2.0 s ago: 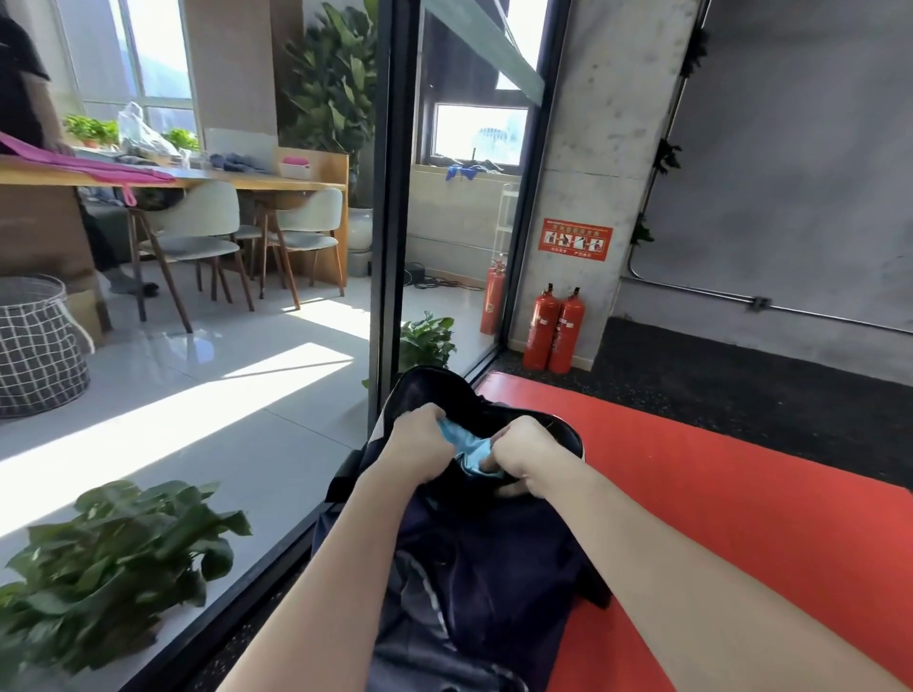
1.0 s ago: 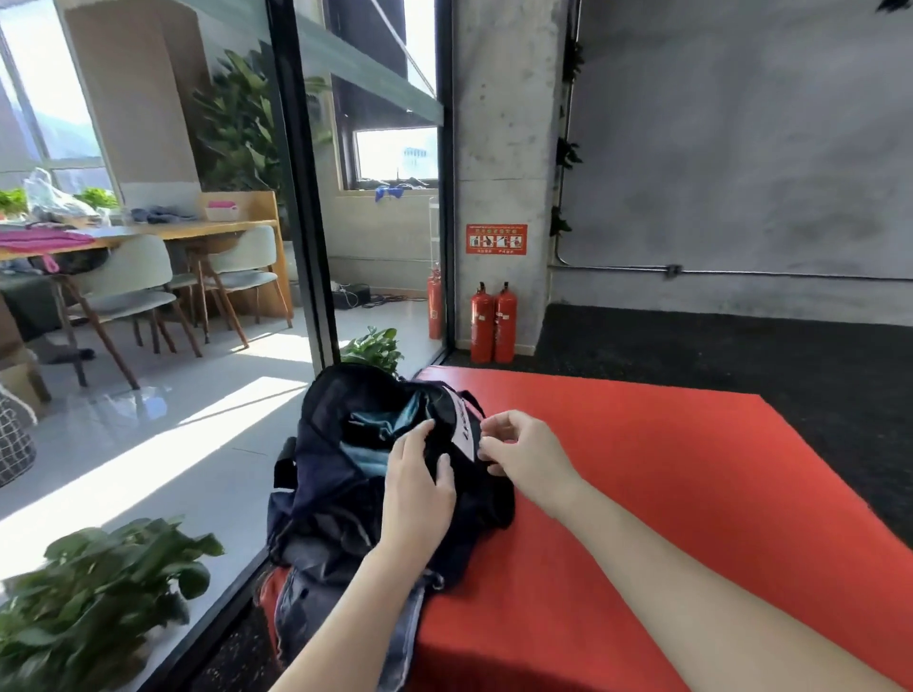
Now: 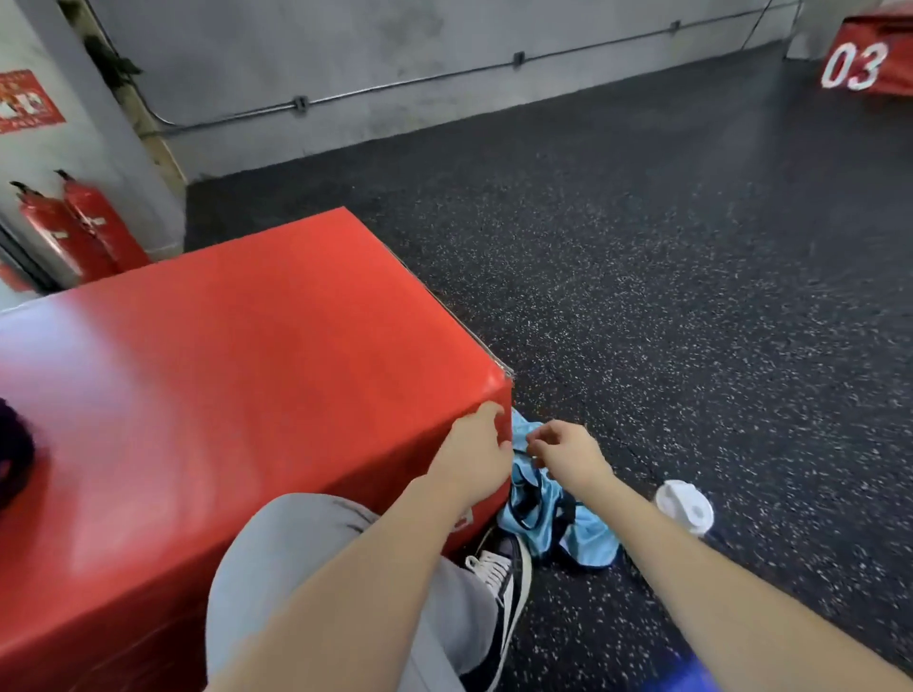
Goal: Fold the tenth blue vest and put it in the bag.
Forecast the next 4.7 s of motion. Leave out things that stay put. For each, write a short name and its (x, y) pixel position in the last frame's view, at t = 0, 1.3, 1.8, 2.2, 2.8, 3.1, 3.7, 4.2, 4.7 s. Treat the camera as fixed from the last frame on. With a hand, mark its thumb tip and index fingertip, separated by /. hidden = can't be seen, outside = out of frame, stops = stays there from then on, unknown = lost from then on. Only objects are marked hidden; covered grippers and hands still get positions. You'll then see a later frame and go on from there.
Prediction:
light blue vest with black trim: (549, 507) (549, 449) (571, 460) (604, 398) (286, 120) outside outside outside outside
left hand: (503, 443)/(500, 415) (522, 492)/(522, 474) (558, 422)/(546, 390) (573, 231)/(563, 223) outside unknown
right hand: (538, 447)/(531, 447) (546, 479)/(545, 484) (584, 382)/(584, 385) (581, 187)/(578, 190) outside outside outside outside outside

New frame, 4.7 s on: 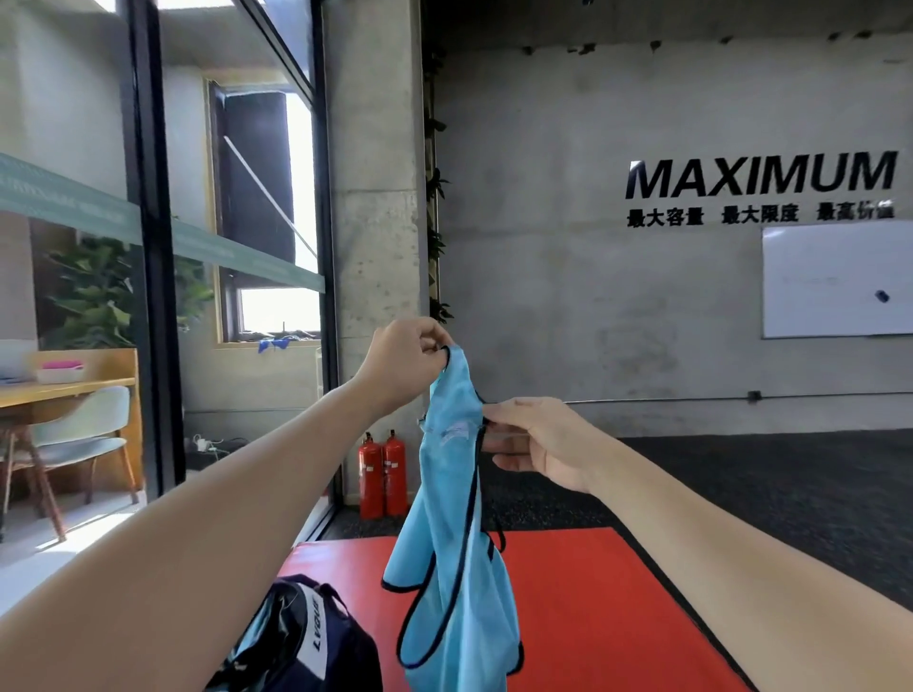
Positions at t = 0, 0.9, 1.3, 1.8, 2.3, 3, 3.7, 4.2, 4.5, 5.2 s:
light blue vest with black trim: (456, 542) (478, 578) (467, 538) (456, 490) (486, 492) (509, 551) outside (500, 674) (506, 684) (512, 690)
left hand: (441, 352)/(451, 351) (473, 397)/(470, 405) (460, 316)/(477, 335) (470, 240)/(479, 252) (475, 249)/(479, 250) (472, 389)/(460, 353) (482, 634)/(478, 633) (438, 525)/(437, 526) (439, 542)/(446, 519) outside
right hand: (478, 414)/(481, 421) (463, 379)/(468, 386) (481, 369)/(478, 371) (508, 283)/(481, 329) (540, 315)/(534, 309) (553, 445)/(553, 453) (527, 655)/(541, 655) outside/(541, 636) outside/(544, 669) outside

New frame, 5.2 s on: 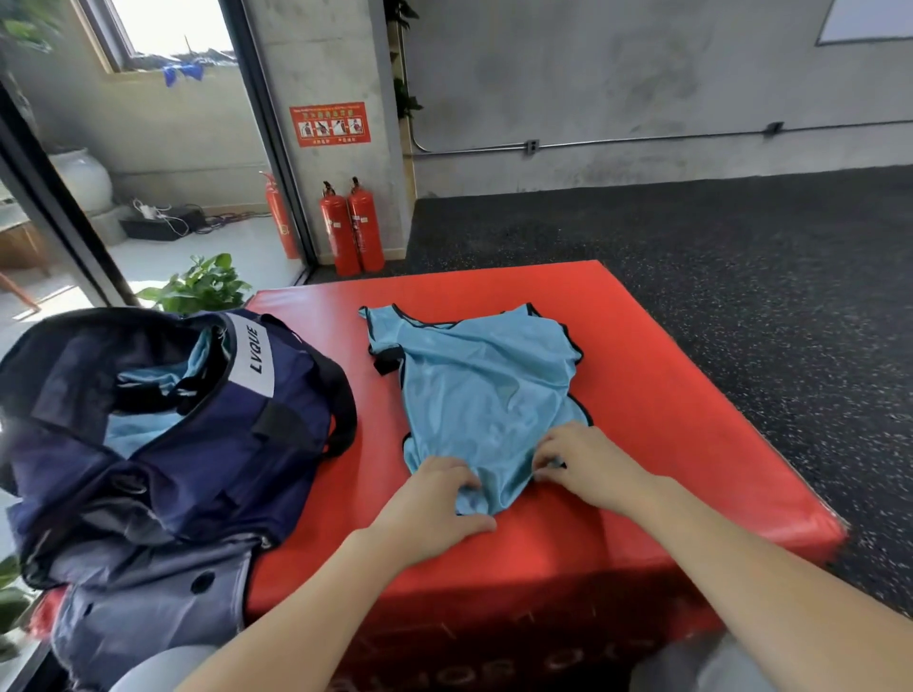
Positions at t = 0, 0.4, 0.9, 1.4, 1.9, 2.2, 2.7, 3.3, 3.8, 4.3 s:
light blue vest with black trim: (482, 397) (472, 387) (475, 382) (473, 380) (475, 379) (473, 372) (472, 366) (470, 363) (472, 366) (484, 376)
left hand: (496, 522)/(480, 491) (420, 421)/(424, 429) (387, 392)/(396, 379) (371, 378)/(382, 373) (455, 463)/(461, 449) (449, 442)/(457, 437) (437, 415)/(441, 412) (401, 402)/(408, 401) (364, 397)/(374, 399) (376, 437)/(382, 433)
right hand: (532, 474)/(534, 472) (527, 454)/(534, 440) (591, 367)/(583, 364) (577, 381)/(576, 358) (463, 471)/(473, 458) (464, 455)/(471, 451) (518, 414)/(505, 402) (567, 385)/(562, 381) (585, 396)/(578, 397) (630, 395)/(619, 395)

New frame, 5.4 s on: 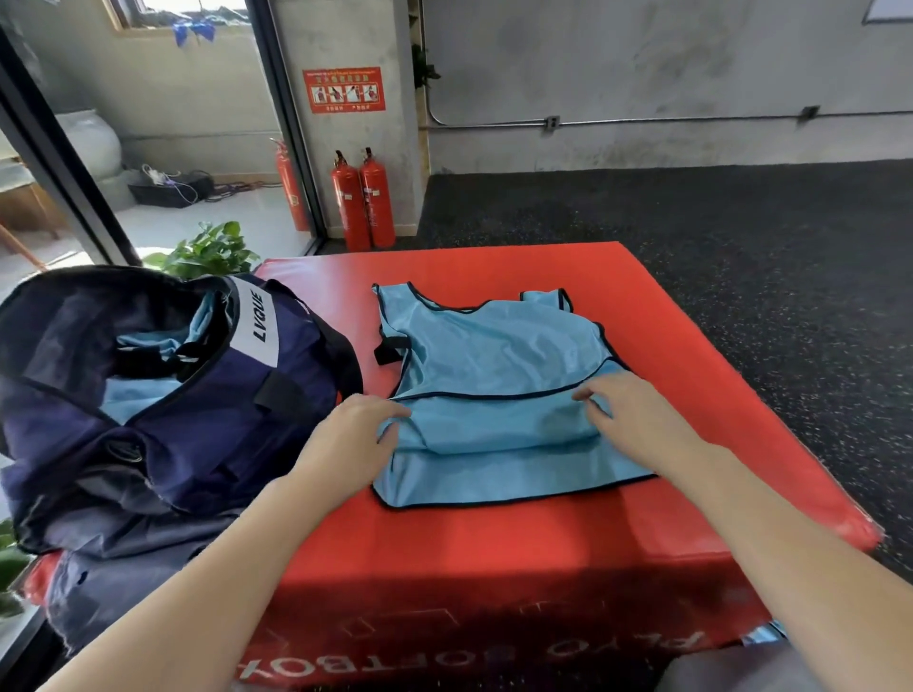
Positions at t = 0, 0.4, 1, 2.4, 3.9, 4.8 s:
light blue vest with black trim: (502, 399) (501, 399) (503, 397) (505, 398) (555, 209) outside
left hand: (393, 424)/(408, 410) (397, 400)/(411, 393) (381, 384)/(401, 387) (434, 498)/(429, 499) outside unknown
right hand: (591, 404)/(576, 396) (566, 391)/(558, 389) (607, 398)/(590, 389) (651, 474)/(617, 468) outside unknown

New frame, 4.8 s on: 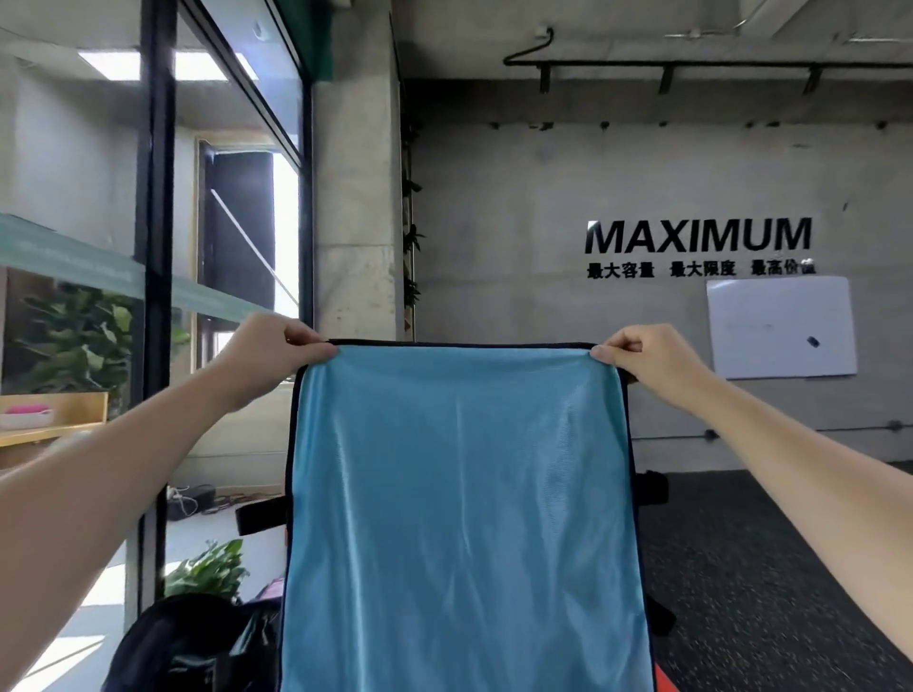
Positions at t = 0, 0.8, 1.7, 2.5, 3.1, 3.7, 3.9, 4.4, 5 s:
light blue vest with black trim: (464, 521) (463, 492) (469, 602) (470, 476) (471, 585) outside outside outside outside
left hand: (337, 351)/(331, 355) (329, 341)/(328, 336) (368, 494)/(375, 491) (394, 386)/(396, 385) (355, 617)/(373, 605) outside (384, 683)/(395, 684) outside/(455, 681) (544, 656)/(551, 653)
right hand: (591, 353)/(595, 359) (590, 338)/(591, 333) (584, 505)/(570, 497) (545, 390)/(547, 393) (578, 601)/(573, 595) outside (628, 677)/(622, 677) (591, 678)/(594, 672) (590, 664)/(583, 668)

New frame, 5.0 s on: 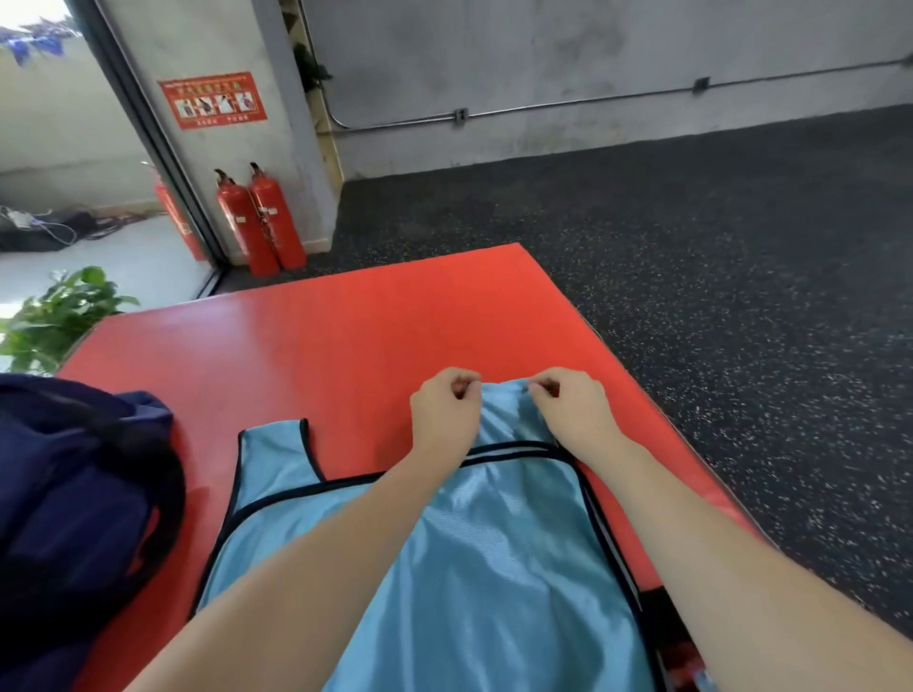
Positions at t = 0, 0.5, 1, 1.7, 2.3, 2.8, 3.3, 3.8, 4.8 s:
light blue vest with black trim: (456, 556) (449, 578) (428, 606) (405, 557) (414, 558) (413, 548) (401, 553) (386, 559) (425, 455)
left hand: (470, 388)/(481, 382) (402, 456)/(411, 427) (257, 518)/(264, 485) (226, 424)/(228, 420) (236, 446)/(232, 458) (301, 472)/(300, 446) (268, 611)/(268, 551) outside (321, 457)/(309, 445)
right hand: (536, 388)/(525, 392) (506, 415)/(508, 397) (520, 470)/(517, 448) (524, 389)/(528, 390) (532, 400)/(535, 406) (484, 421)/(500, 398) (501, 553)/(520, 472) (483, 627)/(489, 526) (462, 596)/(462, 524)

